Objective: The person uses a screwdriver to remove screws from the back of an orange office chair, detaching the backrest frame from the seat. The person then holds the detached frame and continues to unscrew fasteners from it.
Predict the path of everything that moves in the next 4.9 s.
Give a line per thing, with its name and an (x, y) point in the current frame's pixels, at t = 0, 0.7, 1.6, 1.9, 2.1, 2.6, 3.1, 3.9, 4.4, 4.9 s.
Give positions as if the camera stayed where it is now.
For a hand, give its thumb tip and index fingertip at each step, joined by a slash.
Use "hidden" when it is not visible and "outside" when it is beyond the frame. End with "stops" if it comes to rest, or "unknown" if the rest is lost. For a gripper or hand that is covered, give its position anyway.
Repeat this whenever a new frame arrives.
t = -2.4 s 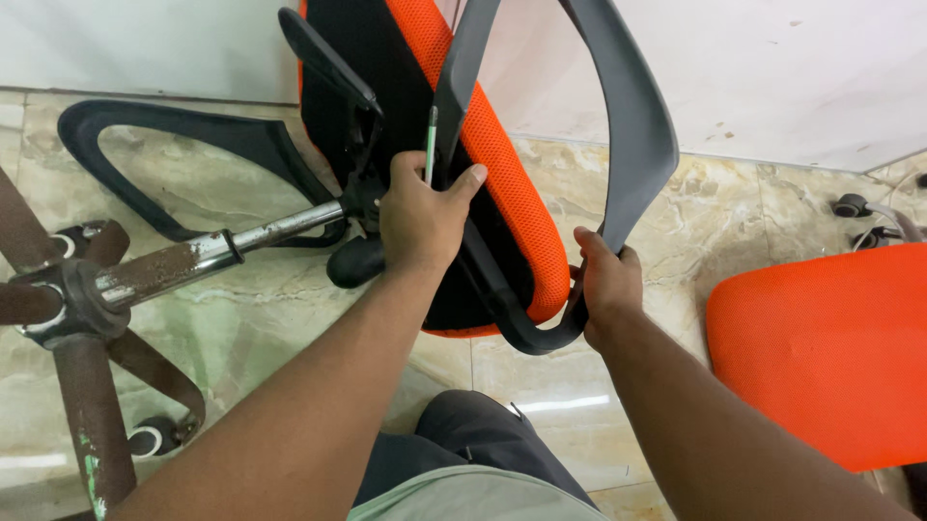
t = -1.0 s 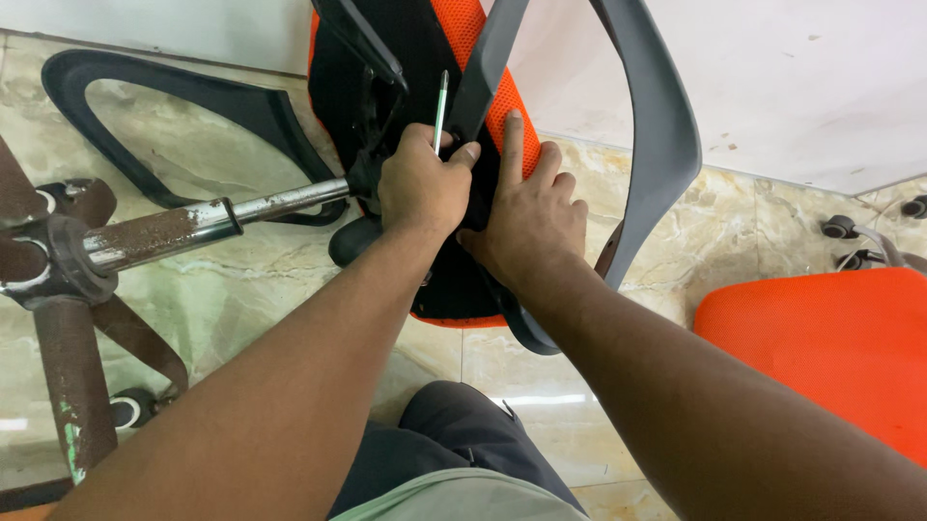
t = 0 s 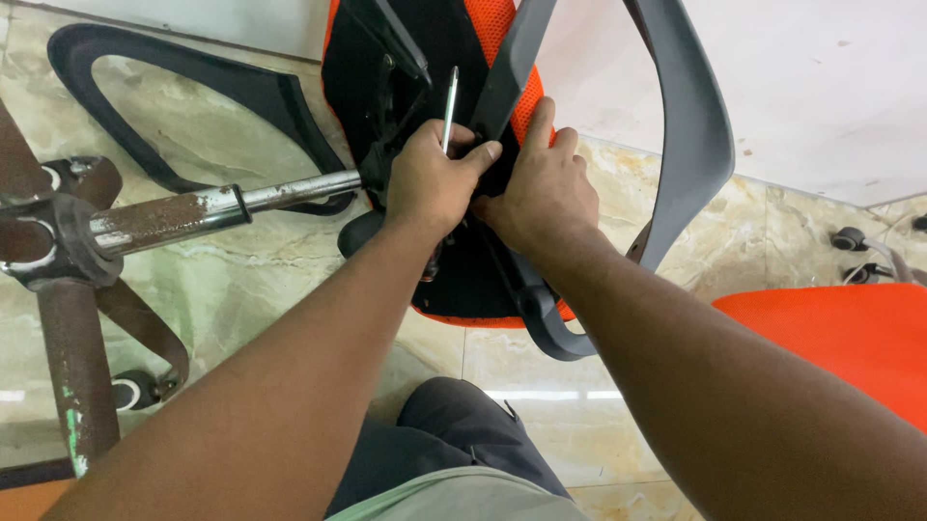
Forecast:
red and black handled screwdriver: (443, 156) (425, 242) (419, 205) (413, 203) (413, 200) (417, 202) (422, 212) (447, 229) (435, 179) (432, 173)
gray plastic loop armrest frame: (507, 80) (508, 75) (512, 69) (513, 70) (512, 69) (515, 73) (515, 72) (518, 71) stops
left hand: (499, 143)/(470, 138) (440, 224)/(448, 208) (441, 171)/(456, 155) (436, 182)/(453, 159) (418, 187)/(452, 150) (418, 188)/(456, 156) (443, 181)/(471, 166) (467, 181)/(485, 212) (437, 195)/(438, 200) (437, 172)/(436, 179)

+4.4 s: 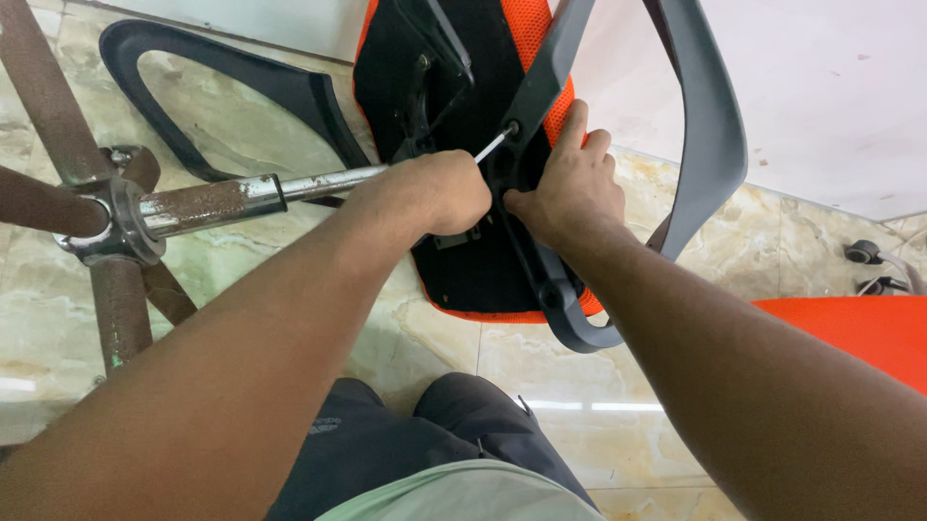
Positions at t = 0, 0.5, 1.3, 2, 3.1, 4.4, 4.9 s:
red and black handled screwdriver: (456, 181) (454, 175) (434, 194) (457, 168) (470, 147) (466, 158) (468, 156)
gray plastic loop armrest frame: (545, 74) (547, 76) (550, 75) (545, 83) (539, 94) (549, 114) (549, 112)
left hand: (458, 197)/(457, 202) (460, 174)/(458, 181) (447, 192)/(448, 211) (501, 168)/(491, 173) (508, 146)/(503, 137) (515, 160)/(513, 152) (516, 156)/(509, 145)
right hand: (510, 211)/(582, 102) (510, 211)/(582, 105) (511, 214)/(583, 104) (505, 217)/(580, 108) (505, 220)/(580, 113) (502, 229)/(563, 124) (535, 141)/(550, 113)

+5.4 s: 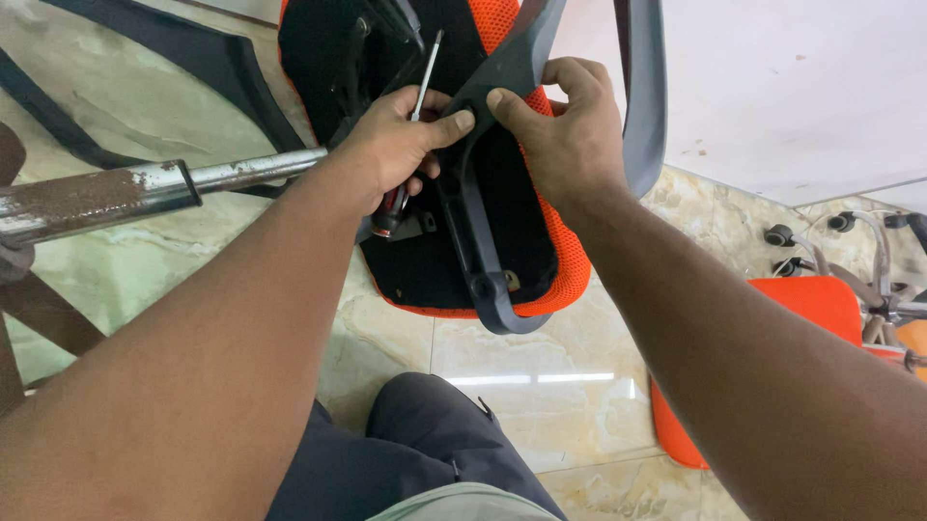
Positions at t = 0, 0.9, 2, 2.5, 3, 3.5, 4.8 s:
red and black handled screwdriver: (410, 133) (405, 139) (410, 144) (413, 180) (401, 198) (404, 197) (413, 184)
left hand: (473, 120)/(455, 116) (468, 119)/(448, 120) (473, 121)/(444, 139) (427, 174)/(432, 145) (420, 181)/(430, 159) (426, 182)/(436, 158) (433, 194)/(417, 183)
right hand: (492, 95)/(528, 83) (452, 180)/(540, 73) (458, 152)/(521, 80) (455, 146)/(523, 74) (458, 144)/(525, 71) (455, 146)/(526, 74) (459, 146)/(528, 64)

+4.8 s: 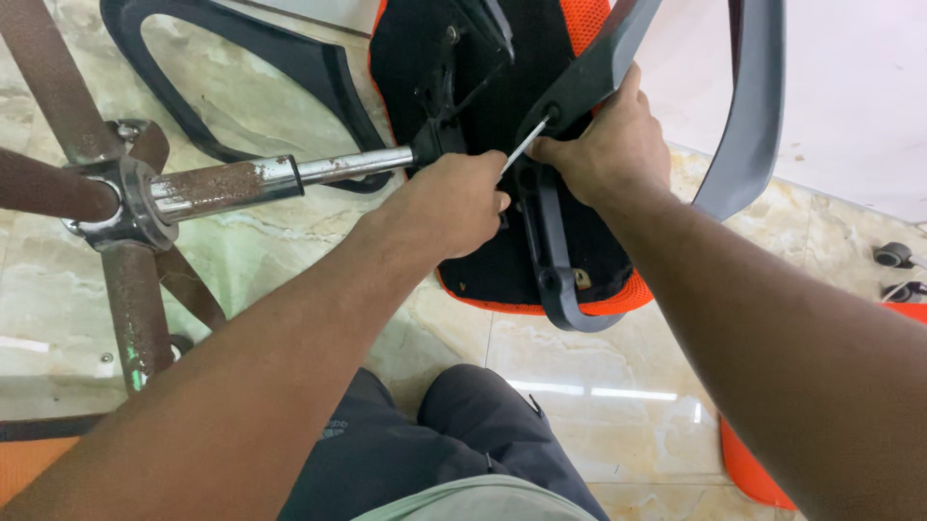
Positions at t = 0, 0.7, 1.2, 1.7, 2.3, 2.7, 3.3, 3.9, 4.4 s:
red and black handled screwdriver: (487, 188) (481, 187) (463, 173) (471, 163) (476, 175) (476, 190) (479, 175) (481, 180) (471, 197)
left hand: (506, 199)/(490, 188) (483, 206)/(491, 146) (489, 150)/(487, 170) (501, 193)/(507, 154) (491, 203)/(472, 183) (462, 211)/(481, 202) (506, 161)/(504, 169) (486, 196)/(476, 196) (493, 226)/(499, 175)

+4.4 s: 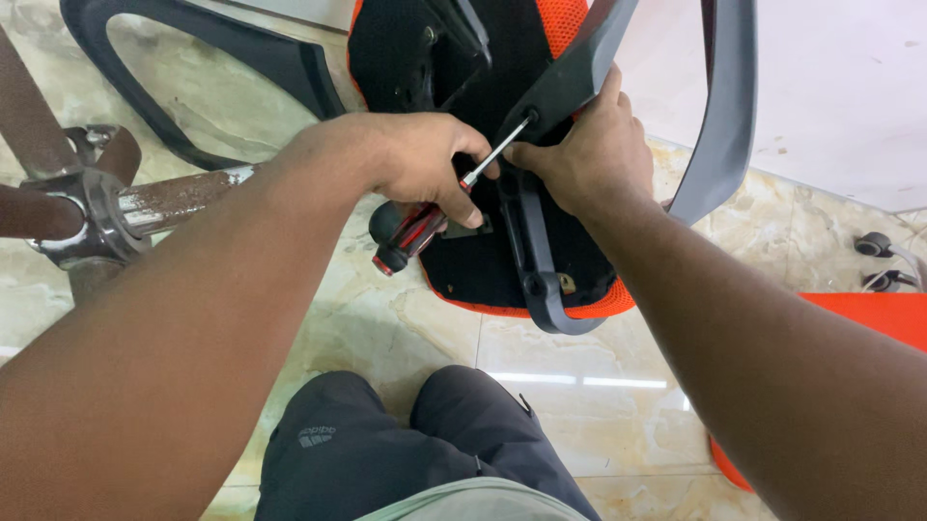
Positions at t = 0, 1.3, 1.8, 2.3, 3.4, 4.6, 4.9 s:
red and black handled screwdriver: (453, 197) (480, 126) (475, 134) (465, 139) (469, 133) (455, 171) (464, 225)
gray plastic loop armrest frame: (575, 75) (567, 86) (562, 87) (561, 91) (567, 92) (568, 88) (571, 81)
left hand: (476, 226)/(482, 174) (531, 122)/(519, 130) (523, 121)/(517, 128) (521, 128)/(502, 119) (532, 122)/(506, 116) (478, 157)/(482, 160) (480, 202)/(496, 189)
right hand: (513, 163)/(594, 79) (508, 164)/(591, 81) (515, 155)/(575, 76) stops

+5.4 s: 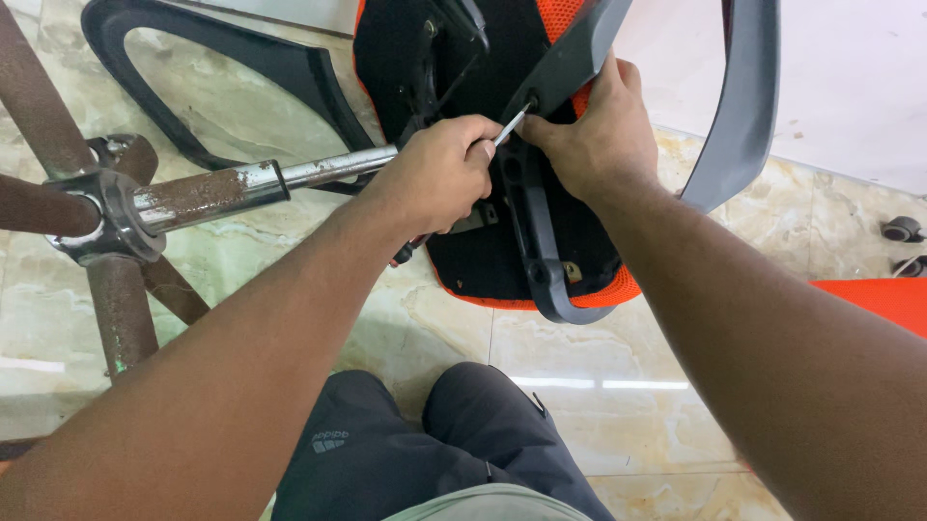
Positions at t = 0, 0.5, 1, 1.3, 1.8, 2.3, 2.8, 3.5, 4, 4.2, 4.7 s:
red and black handled screwdriver: (462, 184) (458, 180) (454, 174) (441, 148) (443, 152) (430, 154) (447, 169) (444, 173) (453, 175) (444, 168) (443, 154)
left hand: (492, 149)/(506, 149) (489, 135)/(515, 140) (494, 128)/(518, 140) (486, 136)/(490, 125) (491, 136)/(490, 124) (484, 143)/(488, 123) (463, 169)/(479, 148) (445, 174)/(435, 219) (468, 211)/(427, 216) (468, 206)/(426, 219) (444, 168)/(411, 160)
right hand: (522, 130)/(582, 51) (527, 129)/(585, 57) (526, 131)/(587, 50) (526, 134)/(586, 57) (525, 139)/(587, 66) (526, 106)/(580, 66) (528, 110)/(586, 65) (532, 109)/(576, 73) (528, 111)/(578, 72) (526, 110)/(579, 66) (533, 101)/(579, 74)

